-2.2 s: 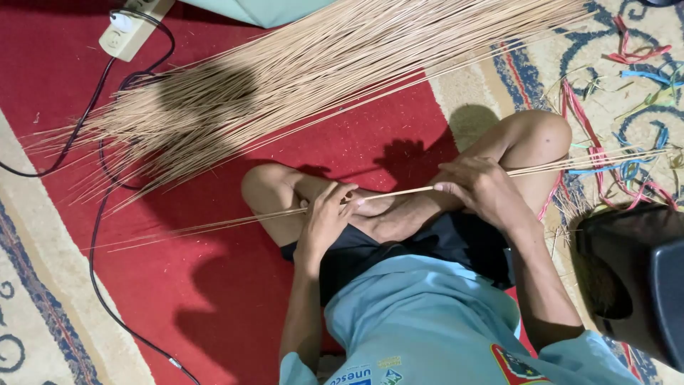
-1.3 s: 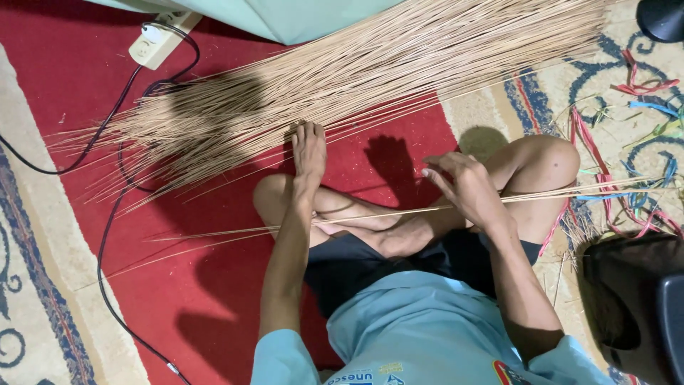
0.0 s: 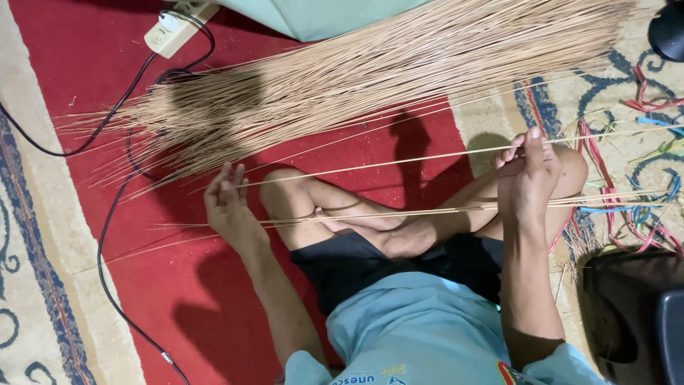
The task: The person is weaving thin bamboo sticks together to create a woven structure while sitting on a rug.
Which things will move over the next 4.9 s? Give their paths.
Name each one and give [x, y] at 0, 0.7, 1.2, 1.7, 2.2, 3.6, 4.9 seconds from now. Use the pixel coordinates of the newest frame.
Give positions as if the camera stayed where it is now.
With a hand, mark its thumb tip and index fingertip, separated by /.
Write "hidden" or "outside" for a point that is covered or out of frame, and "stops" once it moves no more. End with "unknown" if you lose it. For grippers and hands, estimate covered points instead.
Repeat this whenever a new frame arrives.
single thin bamboo stick: [427, 157] [452, 165] [476, 211] [503, 180] [503, 165] [484, 171] [481, 178]
left hand: [224, 182]/[225, 175] [284, 177]/[292, 169] [314, 182]/[320, 175] [361, 197]/[381, 189] [382, 194]/[395, 187] [336, 210]/[341, 200] [361, 212]/[363, 211]
right hand: [534, 130]/[514, 144] [475, 152]/[478, 153] [394, 198]/[390, 193] [439, 174]/[430, 173] [423, 179]/[420, 182] [415, 182]/[412, 191] [407, 187]/[401, 195]

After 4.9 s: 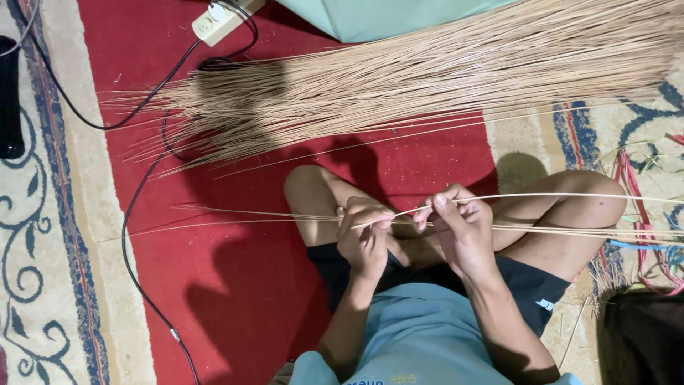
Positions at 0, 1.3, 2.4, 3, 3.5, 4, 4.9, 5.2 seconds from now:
single thin bamboo stick: [518, 195] [519, 199] [524, 192] [522, 195] [523, 200] [520, 201] [517, 219] [516, 212]
left hand: [390, 215]/[391, 214] [390, 202]/[396, 206] [373, 236]/[374, 228] [392, 219]/[388, 208] [399, 218]/[393, 207] [401, 219]/[400, 214] [390, 210]/[392, 213] [393, 215]/[396, 215]
right hand: [439, 196]/[431, 203] [429, 194]/[422, 199] [441, 194]/[431, 204] [439, 195]/[429, 203] [427, 200]/[420, 205] [424, 202]/[416, 210] [407, 219]/[408, 215] [406, 217]/[408, 218]

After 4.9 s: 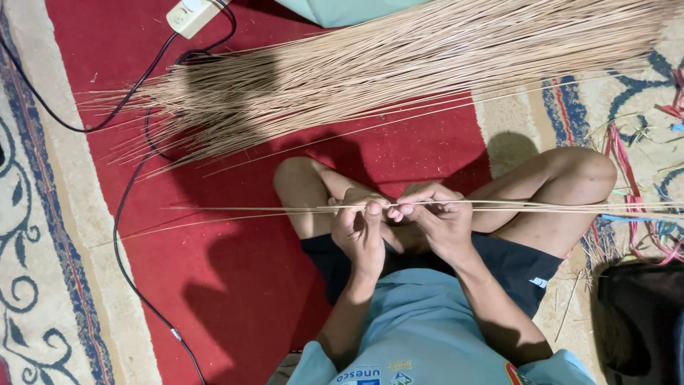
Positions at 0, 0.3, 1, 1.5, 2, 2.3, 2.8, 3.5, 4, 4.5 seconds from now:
single thin bamboo stick: [507, 202] [505, 195] [507, 200] [504, 208] [499, 199] [489, 207] [489, 200] [484, 203] [481, 199] [467, 192]
left hand: [378, 200]/[381, 203] [381, 205]/[384, 205] [397, 205]/[390, 207] [385, 198]/[385, 199] [385, 203]/[386, 193] [377, 194]/[380, 198] [390, 203]/[396, 204] [390, 204]/[397, 200] [384, 201]/[396, 200] [370, 191]/[382, 190]
right hand: [396, 208]/[397, 204] [395, 206]/[398, 206] [411, 205]/[406, 213] [405, 204]/[399, 204] [436, 195]/[426, 198] [421, 203]/[415, 204] [425, 203]/[417, 207] [424, 204]/[415, 210] [444, 190]/[420, 189] [441, 188]/[434, 172]

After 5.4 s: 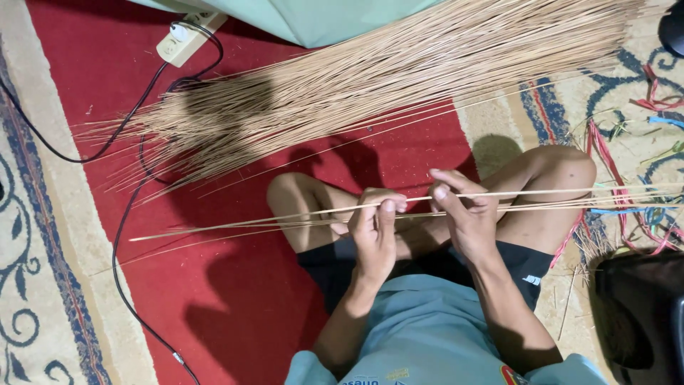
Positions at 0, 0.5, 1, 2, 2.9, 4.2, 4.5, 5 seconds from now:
single thin bamboo stick: [406, 200] [395, 204] [340, 199] [340, 232] [368, 212] [381, 214] stops
left hand: [386, 197]/[402, 199] [384, 202]/[402, 202] [357, 193]/[378, 193] [398, 205]/[407, 209] [372, 207]/[383, 209] [374, 213]/[387, 214] [357, 211]/[374, 211] [364, 208]/[379, 211]
right hand: [436, 191]/[434, 171] [440, 193]/[434, 180] [453, 182]/[451, 166] [457, 189]/[450, 179] [432, 202]/[435, 188] [416, 210]/[414, 207] [425, 206]/[420, 204] [432, 201]/[422, 199]

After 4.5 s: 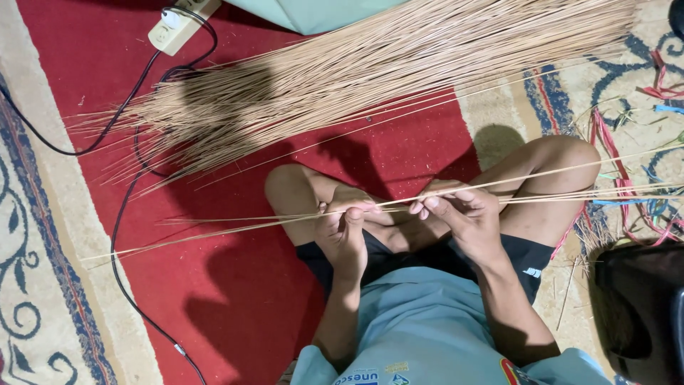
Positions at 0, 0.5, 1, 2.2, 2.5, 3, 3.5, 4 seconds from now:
left hand: [356, 205]/[373, 205] [362, 203]/[377, 205] [357, 202]/[374, 204] [356, 202]/[371, 205] [352, 204]/[368, 203] [378, 200]/[389, 204] [372, 198]/[387, 203] [369, 203]/[385, 204]
right hand: [425, 200]/[420, 198] [432, 195]/[422, 193] [419, 204]/[418, 175] [431, 200]/[431, 199] [444, 198]/[442, 187] [432, 205]/[437, 197] [427, 206]/[429, 203] [432, 200]/[433, 203]

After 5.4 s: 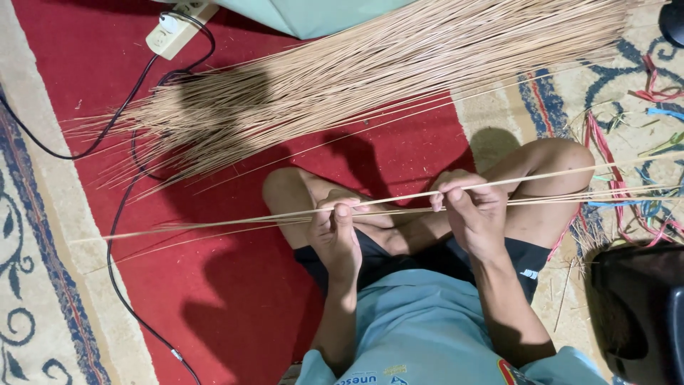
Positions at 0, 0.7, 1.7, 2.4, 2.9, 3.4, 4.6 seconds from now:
single thin bamboo stick: [374, 202] [378, 205] [354, 205] [363, 211] [363, 211] [371, 208] [372, 207]
left hand: [343, 204]/[357, 205] [376, 199]/[399, 199] [377, 198]/[394, 196] [392, 200]/[402, 199] [384, 204]/[399, 205] [392, 198]/[406, 198] [382, 199]/[391, 200]
right hand: [450, 191]/[439, 188] [452, 189]/[442, 176] [462, 180]/[449, 179] [436, 193]/[437, 189] [416, 205]/[412, 205] [432, 186]/[421, 202] [435, 199]/[424, 197]

